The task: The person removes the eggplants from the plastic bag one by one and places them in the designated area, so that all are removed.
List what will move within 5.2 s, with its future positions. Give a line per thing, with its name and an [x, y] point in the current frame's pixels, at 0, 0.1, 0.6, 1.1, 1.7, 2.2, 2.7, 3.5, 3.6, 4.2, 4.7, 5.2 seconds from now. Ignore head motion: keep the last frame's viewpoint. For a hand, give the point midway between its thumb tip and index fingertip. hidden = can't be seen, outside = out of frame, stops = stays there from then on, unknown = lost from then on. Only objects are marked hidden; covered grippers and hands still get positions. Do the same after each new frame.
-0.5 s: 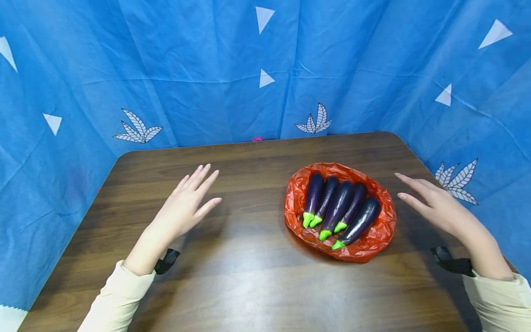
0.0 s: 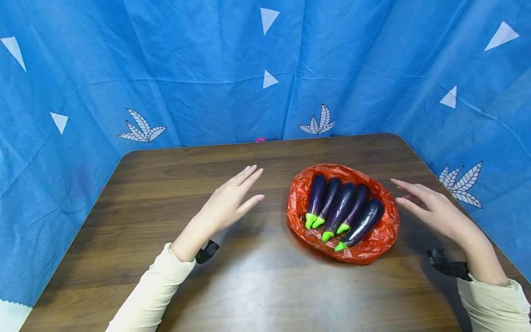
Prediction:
purple eggplant: [316, 198] [316, 198] [316, 198] [316, 198] [316, 198] [315, 194] [318, 195] [318, 190] [318, 189] [305, 175] [270, 174] [266, 180]
left hand: [261, 184] [269, 184] [301, 189] [310, 200] [313, 200] [313, 202] [313, 204] [309, 196] [308, 195] [291, 185] [257, 185] [253, 189]
right hand: [399, 192] [397, 194] [391, 203] [386, 207] stops

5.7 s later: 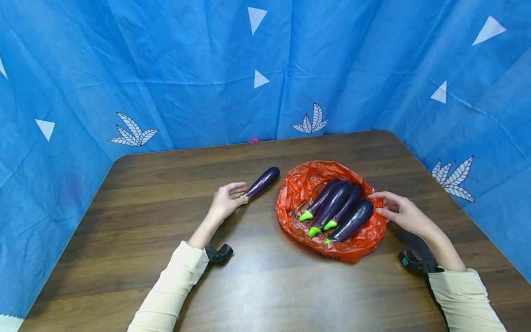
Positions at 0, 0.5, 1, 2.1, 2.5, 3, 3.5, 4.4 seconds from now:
purple eggplant: [333, 205] [333, 205] [333, 205] [332, 205] [332, 205] [331, 203] [322, 198] [279, 172]
left hand: [246, 192] [245, 191] [258, 182] [320, 223] [321, 221] [321, 216] [307, 203] [258, 180]

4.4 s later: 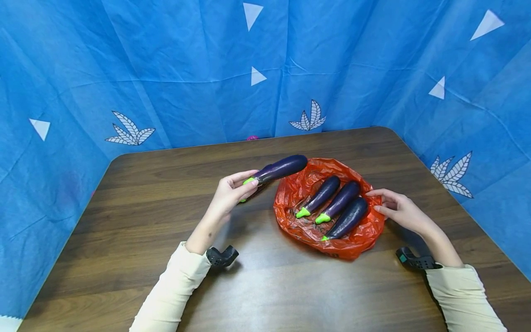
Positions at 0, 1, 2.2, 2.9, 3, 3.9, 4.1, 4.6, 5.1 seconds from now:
purple eggplant: [277, 170] [243, 166] [243, 178] [243, 181] [243, 181] [238, 180] stops
left hand: [256, 178] [223, 177] [226, 188] [226, 192] [226, 192] [253, 178] [274, 183] [312, 198] [313, 205]

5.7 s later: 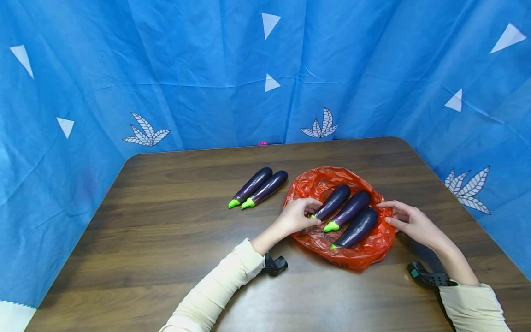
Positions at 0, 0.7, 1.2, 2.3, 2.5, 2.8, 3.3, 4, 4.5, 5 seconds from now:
purple eggplant: [332, 202] [332, 203] [331, 200] [285, 171] [264, 168] [245, 170] [234, 177] [236, 183] stops
left hand: [322, 215] [322, 214] [320, 207] [265, 180] [246, 176] [227, 180] [217, 187] [219, 193] stops

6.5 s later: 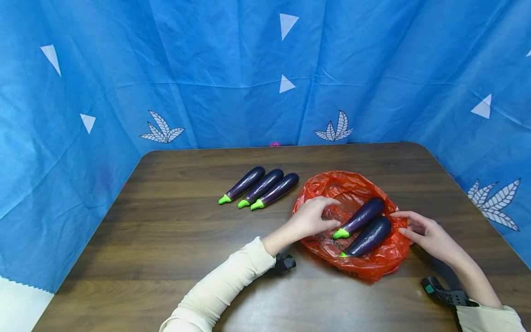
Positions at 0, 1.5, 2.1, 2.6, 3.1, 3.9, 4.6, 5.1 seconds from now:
purple eggplant: [363, 217] [362, 215] [359, 214] [351, 212] [335, 199] [251, 172] [227, 176] [227, 180]
left hand: [342, 214] [352, 225] [345, 219] [338, 211] [317, 201] [228, 181] [206, 187] [206, 191]

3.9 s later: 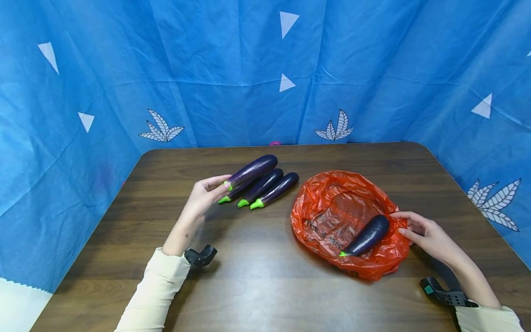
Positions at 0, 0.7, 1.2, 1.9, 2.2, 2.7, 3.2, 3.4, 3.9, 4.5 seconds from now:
purple eggplant: [251, 172] [227, 176] [227, 180] [227, 183] stops
left hand: [228, 181] [205, 186] [206, 190] [207, 190] [212, 180] [254, 172] [337, 203] [357, 219] [366, 247] [356, 244]

